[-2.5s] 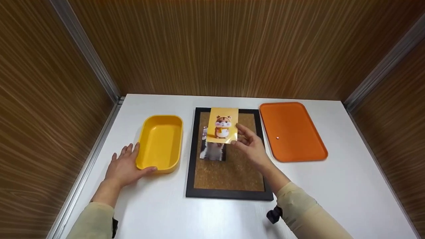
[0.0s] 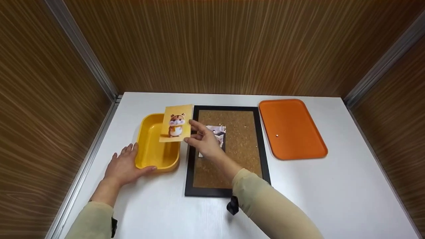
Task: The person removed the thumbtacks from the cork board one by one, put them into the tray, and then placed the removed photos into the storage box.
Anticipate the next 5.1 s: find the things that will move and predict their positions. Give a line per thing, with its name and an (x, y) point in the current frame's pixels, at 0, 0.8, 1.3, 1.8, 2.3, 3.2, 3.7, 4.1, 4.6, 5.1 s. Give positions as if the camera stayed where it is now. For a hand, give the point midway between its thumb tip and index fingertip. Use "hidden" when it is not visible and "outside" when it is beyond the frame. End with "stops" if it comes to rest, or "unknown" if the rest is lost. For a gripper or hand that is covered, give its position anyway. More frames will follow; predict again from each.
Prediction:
yellow hamster photo: (176, 123) (164, 129) (162, 134) (159, 136) (158, 137) (158, 139) (159, 140) (159, 141) stops
right hand: (190, 128) (177, 133) (174, 135) (171, 136) (170, 137) (170, 138) (168, 138) (167, 137) (168, 134) (179, 126)

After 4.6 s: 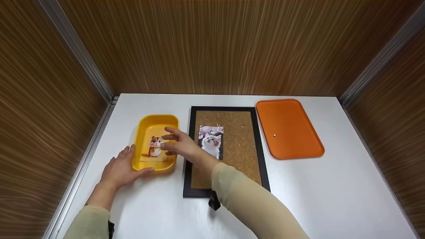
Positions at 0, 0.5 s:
right hand: (166, 134) (176, 127)

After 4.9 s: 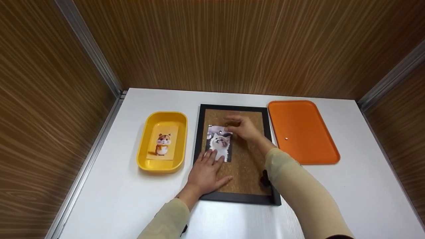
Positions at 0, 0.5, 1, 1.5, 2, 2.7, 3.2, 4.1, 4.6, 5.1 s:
right hand: (229, 122) (226, 126) (225, 128) stops

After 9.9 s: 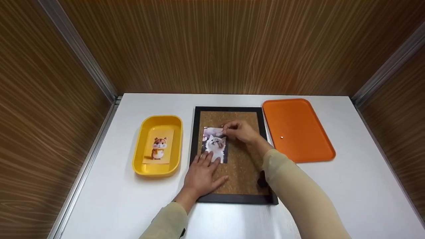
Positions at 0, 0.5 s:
silver thumbtack: (223, 131) (232, 130)
right hand: (226, 129) (236, 128)

